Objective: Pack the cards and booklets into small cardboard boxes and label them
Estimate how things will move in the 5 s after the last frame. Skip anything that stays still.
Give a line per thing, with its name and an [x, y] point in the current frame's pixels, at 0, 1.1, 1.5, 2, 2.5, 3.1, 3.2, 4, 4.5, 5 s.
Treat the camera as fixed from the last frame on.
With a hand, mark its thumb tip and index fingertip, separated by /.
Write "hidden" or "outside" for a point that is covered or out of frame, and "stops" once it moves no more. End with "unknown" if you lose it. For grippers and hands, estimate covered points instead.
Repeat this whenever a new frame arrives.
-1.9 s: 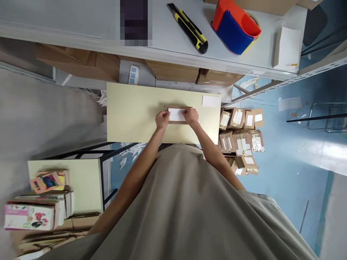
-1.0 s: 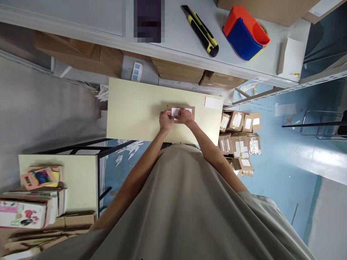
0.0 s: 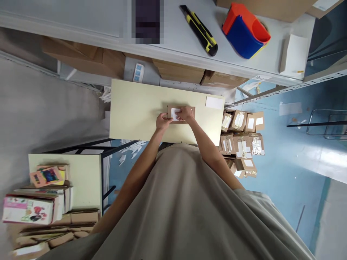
small cardboard box with white label: [181, 114] [211, 134] [218, 157] [225, 191] [262, 194] [276, 196] [276, 196] [309, 192] [285, 184] hidden
left hand: [173, 119]/[168, 114] [186, 133]/[184, 133] [191, 149]/[189, 145] [200, 171]/[197, 167] [230, 177]/[226, 171] [245, 182]/[239, 177] [246, 183]/[241, 178] [258, 198]/[255, 197] [239, 186]/[233, 181] [159, 191]/[165, 180]
right hand: [176, 113]/[176, 116] [209, 136]/[208, 133] [213, 150]/[213, 146] [222, 176]/[221, 172] [246, 179]/[243, 176] [254, 180]/[250, 178] [254, 180]/[250, 178] [267, 181]/[262, 178] [233, 172]/[231, 170] [174, 175]/[173, 169]

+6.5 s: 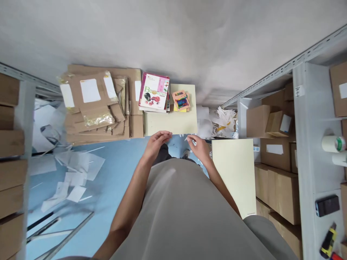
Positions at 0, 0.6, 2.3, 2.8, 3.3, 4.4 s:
bunch of flattened cardboard boxes: [91, 99] [91, 99] [33, 92] [87, 102] hidden [73, 106]
left hand: [169, 134]/[169, 134] [136, 98]/[142, 107] [19, 94]/[16, 87] [107, 109]/[107, 101] unknown
right hand: [188, 139]/[185, 137] [163, 120]/[163, 120] unknown

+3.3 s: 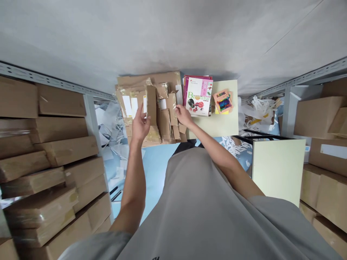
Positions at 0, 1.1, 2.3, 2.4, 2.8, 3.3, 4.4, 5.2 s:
bunch of flattened cardboard boxes: hidden [133, 119] [147, 117] [148, 117] [137, 112] [143, 116] [130, 114] [138, 112]
right hand: [175, 108]/[173, 109] [168, 116]/[168, 117] unknown

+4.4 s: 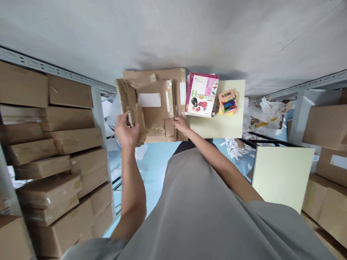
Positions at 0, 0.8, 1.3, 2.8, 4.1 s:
bunch of flattened cardboard boxes: [131, 110] [138, 108] [128, 108] [160, 102] [160, 102]
small salmon-pink booklet: [228, 101] [228, 101] [228, 101] [226, 101] [237, 128]
left hand: [137, 123]/[131, 112] [150, 121]/[146, 112] [132, 120]/[126, 109] [203, 119]/[204, 114] [224, 134]/[217, 136]
right hand: [172, 122]/[171, 120] [158, 127]/[153, 123] [140, 126]/[134, 122] [229, 108]/[233, 108] [240, 133]/[238, 137]

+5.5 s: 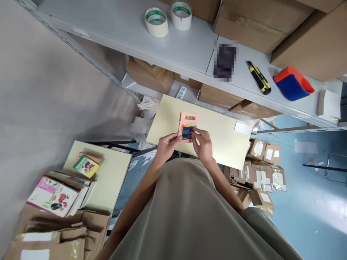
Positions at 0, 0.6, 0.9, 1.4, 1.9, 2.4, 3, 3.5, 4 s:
small salmon-pink booklet: [188, 127] [196, 127] [193, 130] [195, 126] [193, 133] [190, 142] [185, 143] [183, 142] [183, 135]
left hand: [184, 136]/[184, 135] [188, 133]/[186, 125] [185, 132]/[186, 131] [196, 140]/[195, 132] [183, 135]/[182, 129] [180, 143]/[178, 141] [173, 145]/[174, 137] [169, 140]/[172, 143] [180, 141]/[181, 136]
right hand: [192, 135]/[189, 131] [201, 130]/[197, 129] [199, 131]/[194, 128] [193, 133]/[191, 129] [201, 135]/[194, 133] [199, 143]/[193, 140] [197, 143]/[193, 136] [196, 141]/[192, 145] [186, 144]/[184, 127]

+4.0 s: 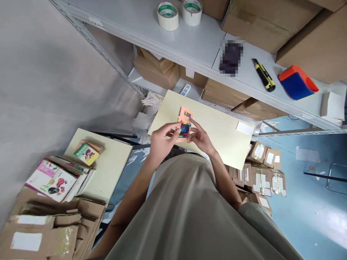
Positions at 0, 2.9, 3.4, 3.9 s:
small salmon-pink booklet: [185, 124] [174, 109] stops
white foam wrapping sheet: [141, 126] [141, 126] [141, 126] [133, 113]
right hand: [187, 135]/[187, 119] [150, 112]/[150, 112] [144, 122]/[146, 123] [146, 121]/[146, 122]

